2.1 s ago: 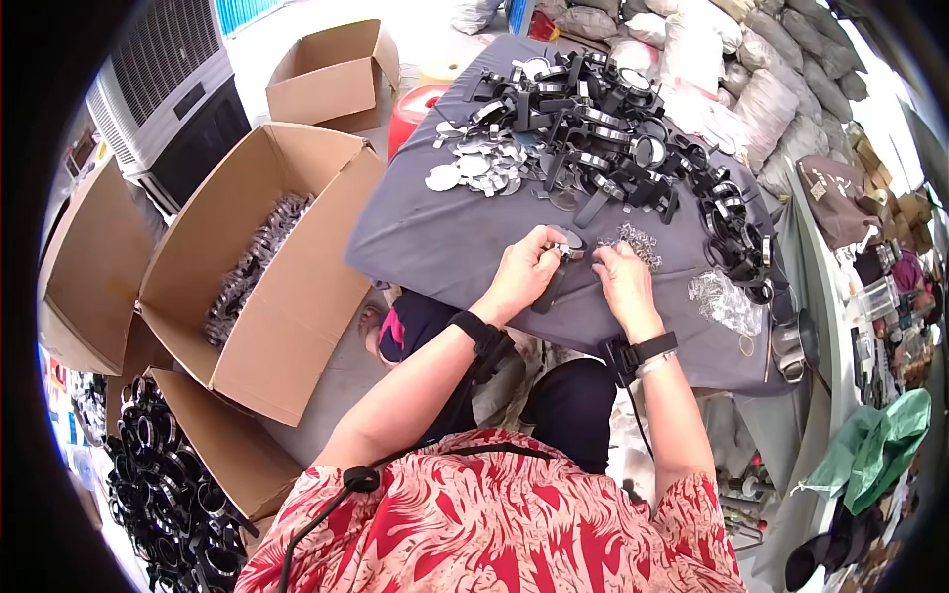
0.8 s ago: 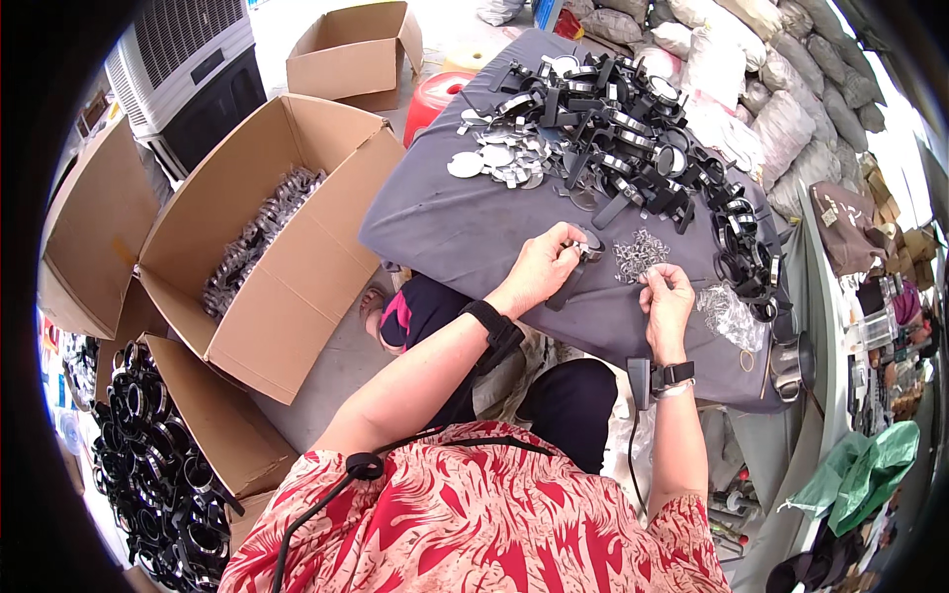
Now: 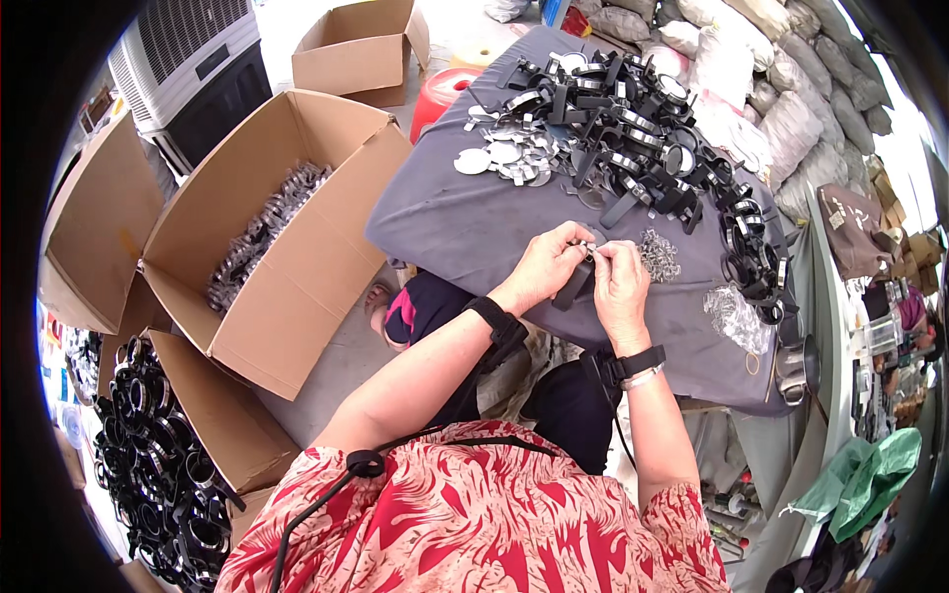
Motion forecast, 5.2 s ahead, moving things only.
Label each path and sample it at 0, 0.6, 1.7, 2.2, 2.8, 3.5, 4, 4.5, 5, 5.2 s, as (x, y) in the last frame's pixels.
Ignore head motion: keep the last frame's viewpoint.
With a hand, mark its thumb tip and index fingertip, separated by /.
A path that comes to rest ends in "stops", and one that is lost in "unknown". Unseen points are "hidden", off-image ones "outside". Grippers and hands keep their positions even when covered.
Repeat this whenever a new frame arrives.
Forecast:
left hand: (584, 247)/(591, 240) (581, 249)/(587, 243) (579, 246)/(582, 240) (576, 249)/(582, 243) (576, 246)/(581, 240) (573, 242)/(578, 239) (565, 239)/(562, 235) (565, 243)/(560, 244) stops
right hand: (600, 252)/(606, 251) (659, 268)/(661, 266) (656, 284)/(660, 277) (602, 255)/(601, 257) (595, 253)/(594, 258) (582, 256)/(596, 259) (616, 274)/(617, 262) (650, 305)/(659, 281) (579, 265)/(584, 255) (574, 261)/(579, 249)

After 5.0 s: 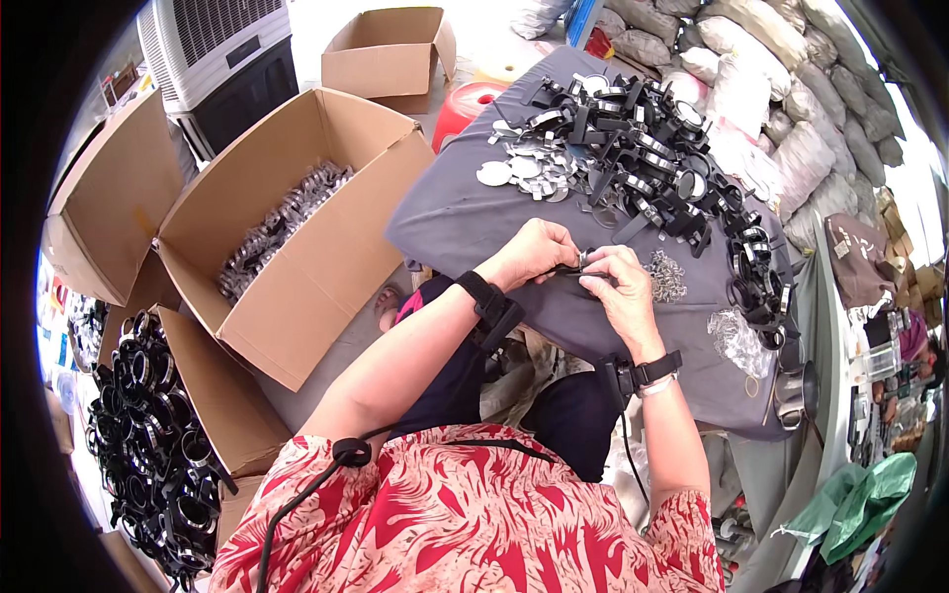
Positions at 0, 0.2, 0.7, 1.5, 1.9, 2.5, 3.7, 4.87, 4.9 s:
black lid with steel rim and handle: (584, 262) (588, 271) (586, 275) (626, 117) (654, 94) hidden hidden hidden hidden
small dark rod tool: (575, 273) (585, 268) (570, 258) (650, 320) (644, 323) (649, 319) (644, 309) (647, 318) (649, 317)
left hand: (574, 260)/(571, 262) (571, 258)/(569, 261) (568, 274)/(563, 257) (612, 111)/(610, 115) (646, 98)/(638, 96) (757, 236)/(763, 233) outside unknown
right hand: (586, 280)/(592, 270) (581, 276)/(588, 264) (576, 261)/(580, 256) (649, 324)/(657, 330) (642, 328)/(652, 331) (648, 322)/(655, 327) (642, 311)/(650, 317) (648, 319)/(656, 323) (647, 320)/(656, 323)

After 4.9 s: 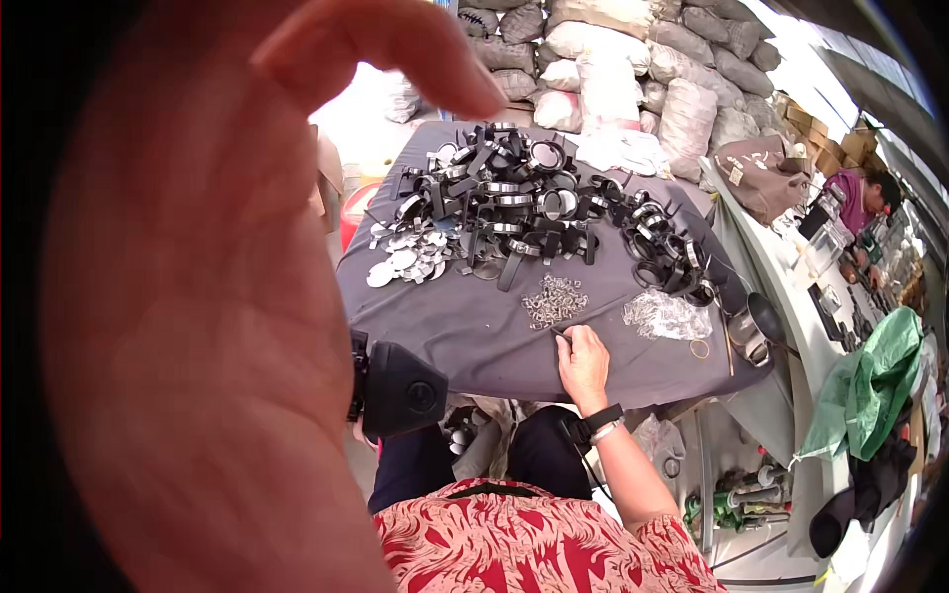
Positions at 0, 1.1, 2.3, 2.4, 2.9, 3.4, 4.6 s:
right hand: (560, 337)/(570, 336) (567, 332)/(574, 334) (619, 200)/(625, 192) (627, 201)/(630, 194) (664, 227)/(664, 216) (605, 190)/(602, 186) (624, 170)/(615, 181)

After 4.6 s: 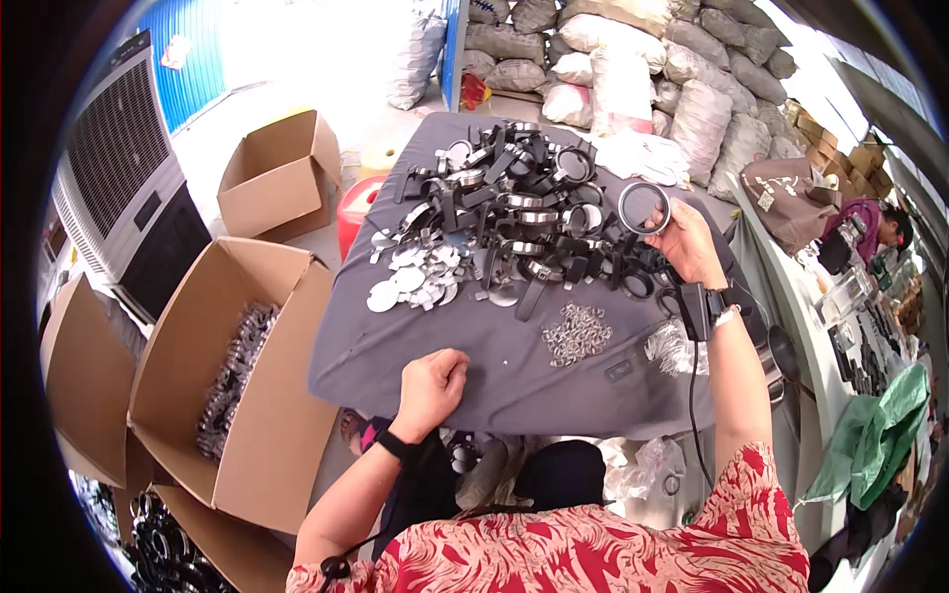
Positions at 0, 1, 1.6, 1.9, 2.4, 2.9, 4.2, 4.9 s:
black lid with steel rim and handle: (644, 209) (462, 339) (488, 337) (484, 336) (482, 348) (488, 346) (501, 342) (499, 342)
round metal disc with tab: hidden hidden (531, 357) (528, 335) (477, 334) (482, 328) (502, 336) (498, 335)
left hand: (461, 365)/(461, 361) (474, 352)/(461, 324) (503, 342)/(487, 316) (494, 368)/(476, 315) (492, 372)/(460, 315) (502, 368)/(490, 326) (487, 347)/(492, 340) (488, 348)/(491, 339)
right hand: (669, 197)/(658, 208) (485, 294)/(487, 288) (542, 352)/(550, 352) (541, 336)/(545, 336) (491, 342)/(491, 334) (501, 352)/(499, 343) (558, 360)/(561, 355) (518, 321)/(519, 320)

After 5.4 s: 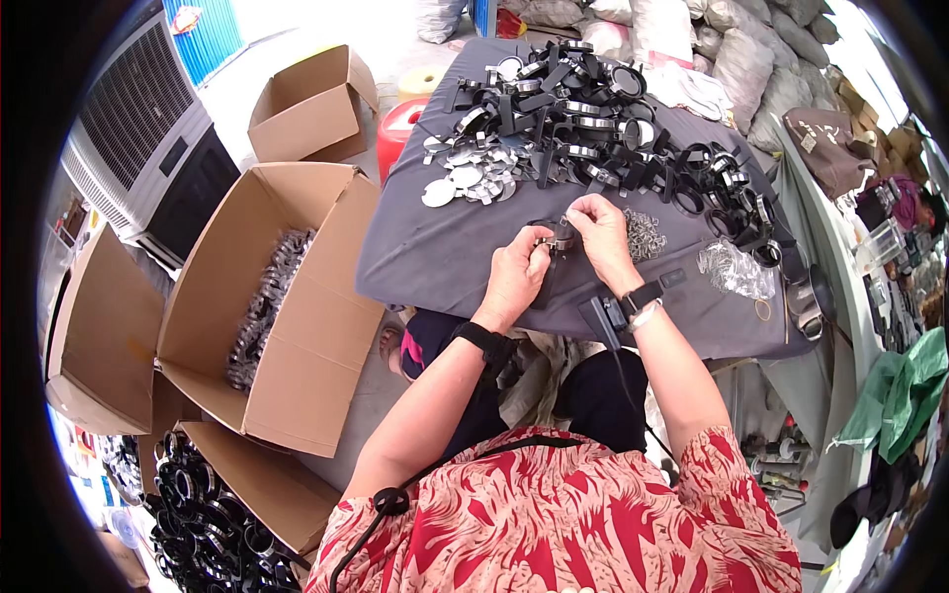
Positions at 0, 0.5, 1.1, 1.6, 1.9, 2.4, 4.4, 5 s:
left hand: (540, 245)/(545, 237) (536, 243)/(544, 236) (525, 247)/(535, 239) (516, 250)/(524, 245) (518, 247)/(526, 242) (530, 242)/(537, 239) stops
right hand: (567, 211)/(568, 213) (556, 247)/(563, 243) (561, 244)/(569, 240) (684, 275)/(687, 277) (685, 274)/(690, 272) (712, 263)/(713, 261) (542, 211)/(549, 211) (562, 251)/(567, 248)

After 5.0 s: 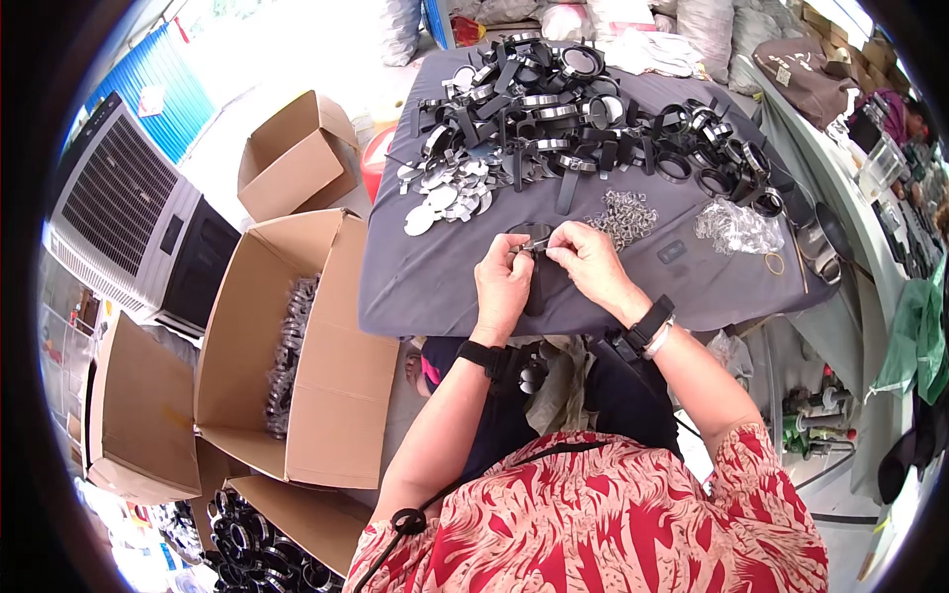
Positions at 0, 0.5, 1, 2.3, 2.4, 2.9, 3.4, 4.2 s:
black lid with steel rim and handle: (532, 245) (533, 246) (530, 246) (531, 244) (531, 243) (544, 257) (553, 256) (565, 253)
round metal disc with tab: (532, 233) (531, 235) (530, 236) (530, 237) (531, 236) (548, 251) (554, 253) hidden
small dark rod tool: hidden hidden hidden hidden hidden hidden (574, 259) (545, 245)
left hand: (522, 252)/(526, 242) (522, 254)/(525, 243) (516, 257)/(521, 246) (512, 253)/(518, 241) (515, 253)/(519, 241) (524, 257)/(532, 246) (534, 249)/(532, 253) (548, 262)/(533, 254)
right hand: (552, 251)/(556, 247) (545, 250)/(549, 245) (541, 241)/(542, 241) (640, 241)/(642, 237) (654, 246)/(654, 242) (660, 268)/(654, 249) (577, 266)/(579, 259) (550, 251)/(550, 242)

